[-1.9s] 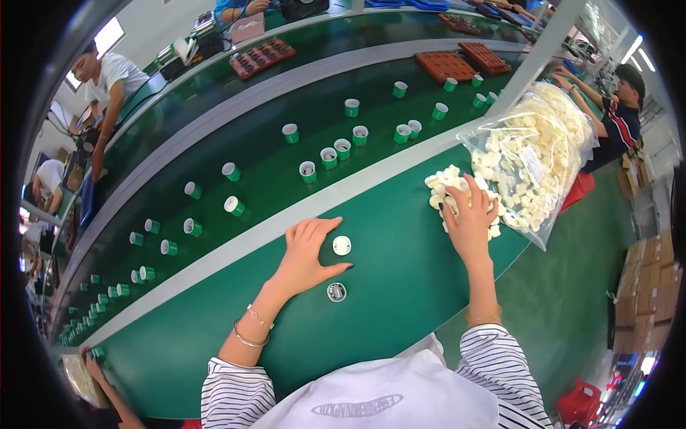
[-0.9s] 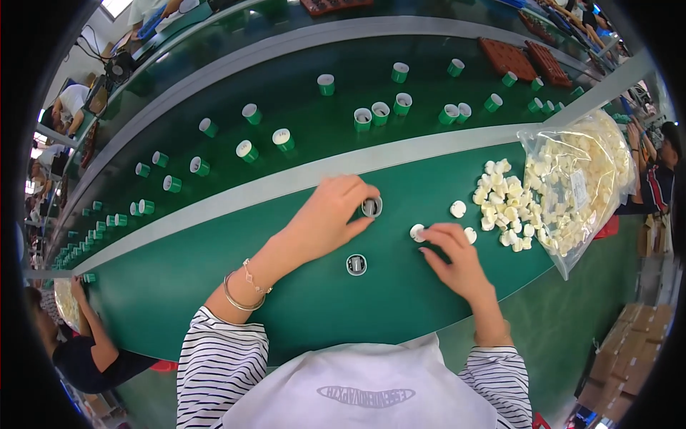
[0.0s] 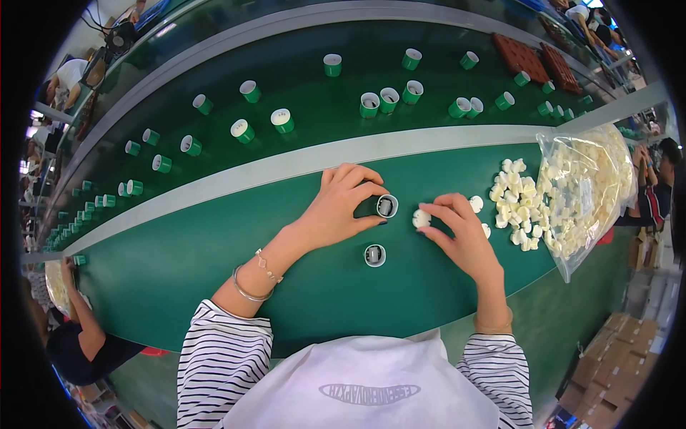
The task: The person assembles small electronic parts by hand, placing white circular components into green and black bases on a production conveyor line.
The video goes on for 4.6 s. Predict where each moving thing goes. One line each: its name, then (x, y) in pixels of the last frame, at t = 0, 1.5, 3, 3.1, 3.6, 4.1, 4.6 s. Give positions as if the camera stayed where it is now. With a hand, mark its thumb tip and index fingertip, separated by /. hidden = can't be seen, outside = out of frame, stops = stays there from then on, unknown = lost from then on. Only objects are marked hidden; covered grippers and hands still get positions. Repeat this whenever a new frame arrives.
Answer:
green cylindrical base: (387, 206) (389, 202) (278, 120) stops
green cylindrical base: (389, 99) (389, 99) (389, 99) (330, 106) (396, 199) (403, 199) (410, 198)
white circular cap: (421, 219) (390, 201) (277, 118) stops
white circular cap: (476, 204) (476, 204) (476, 204) (476, 204) (461, 206) (461, 197) (405, 188)
left hand: (375, 223)/(384, 198) (382, 216)/(387, 194) (333, 117)/(332, 90) (336, 117)/(335, 93) (391, 209)/(407, 185) stops
right hand: (425, 232)/(422, 206) (414, 224)/(396, 198) (496, 200)/(497, 184) (489, 201)/(491, 184) (466, 212)/(464, 197) (460, 213)/(463, 191) (410, 204)/(411, 183)

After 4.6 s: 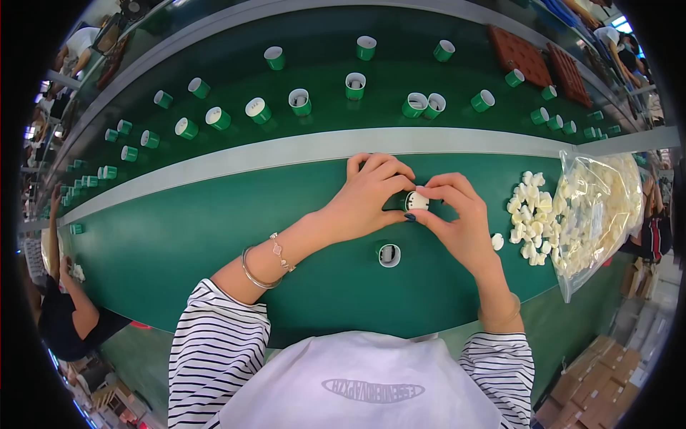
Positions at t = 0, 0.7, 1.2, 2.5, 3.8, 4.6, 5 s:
green cylindrical base: (413, 202) (413, 202) (414, 204) (424, 198) (350, 82) stops
green cylindrical base: (434, 105) (434, 105) (434, 105) (434, 105) (409, 187) (429, 212) (431, 210)
white circular cap: (417, 202) (416, 201) (416, 203) (427, 197) (352, 78) stops
white circular cap: (497, 241) hidden hidden hidden (473, 230) (441, 210) (441, 207)
left hand: (399, 217)/(410, 193) (405, 215)/(413, 192) (407, 216)/(414, 194) (411, 194)/(424, 173) (401, 201)/(418, 174) (415, 223)/(428, 203) (418, 220)/(430, 202)
right hand: (417, 214)/(421, 192) (430, 224)/(425, 203) (432, 226)/(419, 209) (452, 215)/(446, 203) (462, 242)/(474, 222) (435, 227)/(439, 200) (441, 235)/(436, 216)

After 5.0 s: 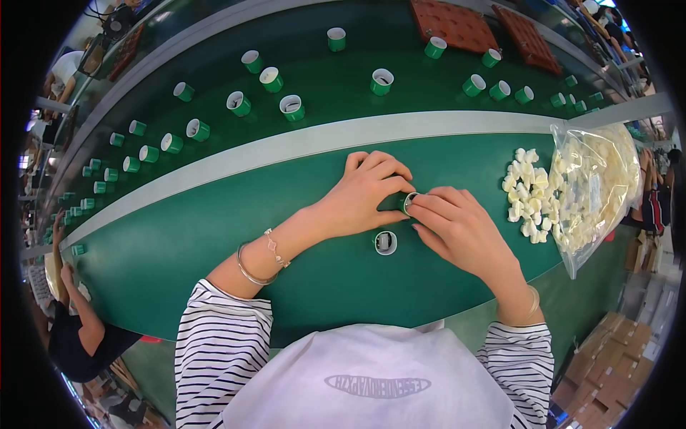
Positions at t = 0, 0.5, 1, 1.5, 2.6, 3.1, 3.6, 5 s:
green cylindrical base: (409, 204) (376, 108) (322, 106) (269, 109) stops
green cylindrical base: (382, 82) (382, 82) (377, 80) (413, 186) (412, 188) (407, 188) (409, 186) (406, 182)
white circular cap: (413, 203) (378, 107) (322, 104) (267, 106) stops
white circular cap: hidden hidden (517, 208) (510, 202) hidden (419, 186) (433, 186) (409, 180)
left hand: (397, 217)/(407, 195) (365, 136)/(362, 114) (368, 95)/(366, 73) (398, 202)/(412, 181) (400, 206)/(416, 166) (396, 203)/(408, 168) (402, 204)/(409, 179) (401, 200)/(408, 177)
right hand: (422, 231)/(414, 212) (501, 197)/(501, 175) (516, 210)/(520, 201) (504, 210)/(511, 200) (430, 189)/(434, 182) (428, 208)/(427, 177) (433, 199)/(442, 177) (424, 203)/(413, 187)

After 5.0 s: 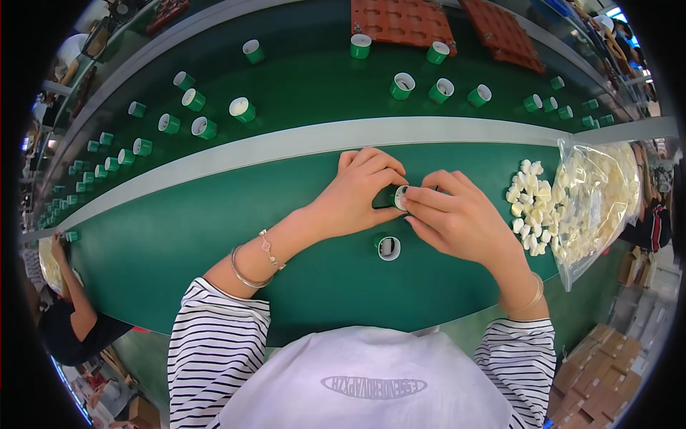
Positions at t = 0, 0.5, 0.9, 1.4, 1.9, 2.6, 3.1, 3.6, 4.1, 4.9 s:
green cylindrical base: (400, 197) (401, 198) (409, 197) (303, 95) stops
green cylindrical base: (441, 90) (441, 90) (441, 90) (441, 90) (448, 181) (439, 178) (437, 179) (443, 178) (401, 89) (418, 93)
green cylindrical base: (388, 248) (388, 248) (388, 248) (388, 248) (388, 248) (388, 248) (388, 248) (388, 248) (388, 248) (433, 217)
white circular cap: (403, 197) (404, 196) (407, 193) (302, 92) stops
white circular cap: hidden hidden hidden (519, 195) (476, 208) (435, 180) (437, 181) (440, 177) (394, 86) (379, 85)
left hand: (393, 214)/(401, 188) (394, 211)/(400, 187) (394, 197)/(398, 177) (383, 94)/(391, 53) (416, 189)/(428, 170) (417, 195)/(428, 171) (419, 195)/(429, 170) (418, 191)/(431, 167) (387, 106)/(382, 86) (414, 232)/(429, 208)
right hand: (418, 219)/(407, 202) (411, 220)/(410, 208) (423, 217)/(422, 196) (517, 198)/(522, 186) (476, 217)/(480, 205) (437, 195)/(439, 179) (450, 201)/(445, 182) (448, 197)/(441, 183) (536, 181)/(533, 169) (518, 202)/(526, 196)

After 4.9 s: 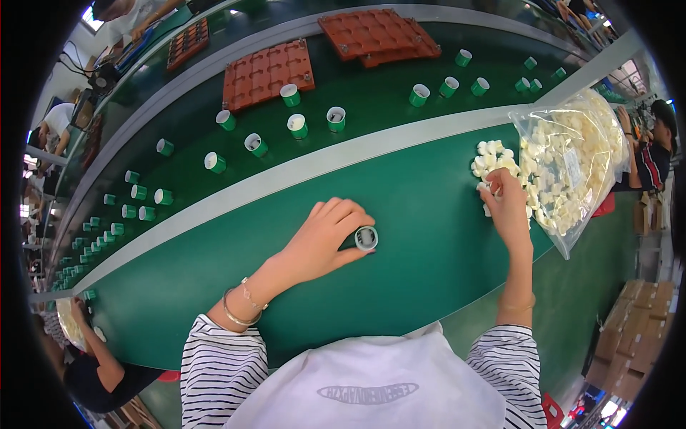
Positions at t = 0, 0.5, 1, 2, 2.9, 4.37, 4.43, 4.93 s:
green cylindrical base: (366, 238) (376, 218) (377, 218) (376, 220) (384, 218) (339, 103) (321, 107) (318, 123)
white circular cap: (483, 189) (439, 200) (378, 216) (378, 219) (387, 219) (341, 98) (322, 102) (317, 119)
left hand: (364, 256)/(370, 229) (375, 239)/(380, 207) (376, 235)/(380, 206) (371, 238)/(373, 189) (386, 241)/(389, 199) (396, 212)/(385, 169) (394, 208)/(384, 168) (460, 303)/(477, 283)
right hand: (483, 192)/(489, 183) (445, 215)/(445, 190) (396, 232)/(382, 205) (404, 243)/(380, 222) (413, 237)/(393, 226) (368, 120)/(363, 113) (340, 114)/(338, 108) (430, 35)/(426, 32)

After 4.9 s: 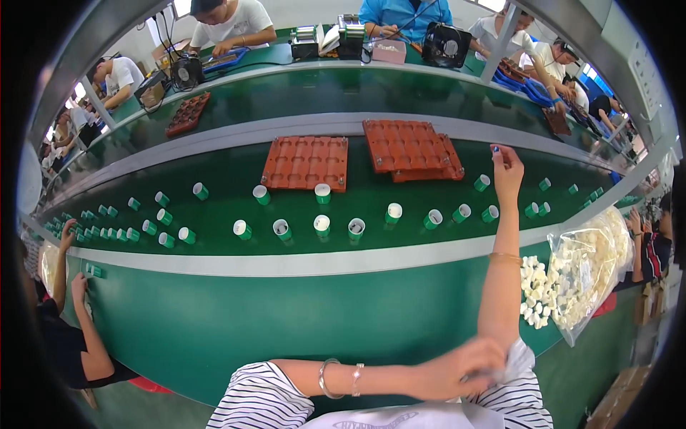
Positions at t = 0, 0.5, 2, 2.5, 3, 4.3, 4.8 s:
green cylindrical base: (461, 213) (461, 213) (461, 213) (461, 213) (461, 213) (465, 290) (476, 285)
left hand: (482, 389)/(500, 373) (474, 406)/(490, 395) unknown
right hand: (493, 150)/(490, 146) (473, 165)/(469, 160) (527, 410)/(504, 413) unknown

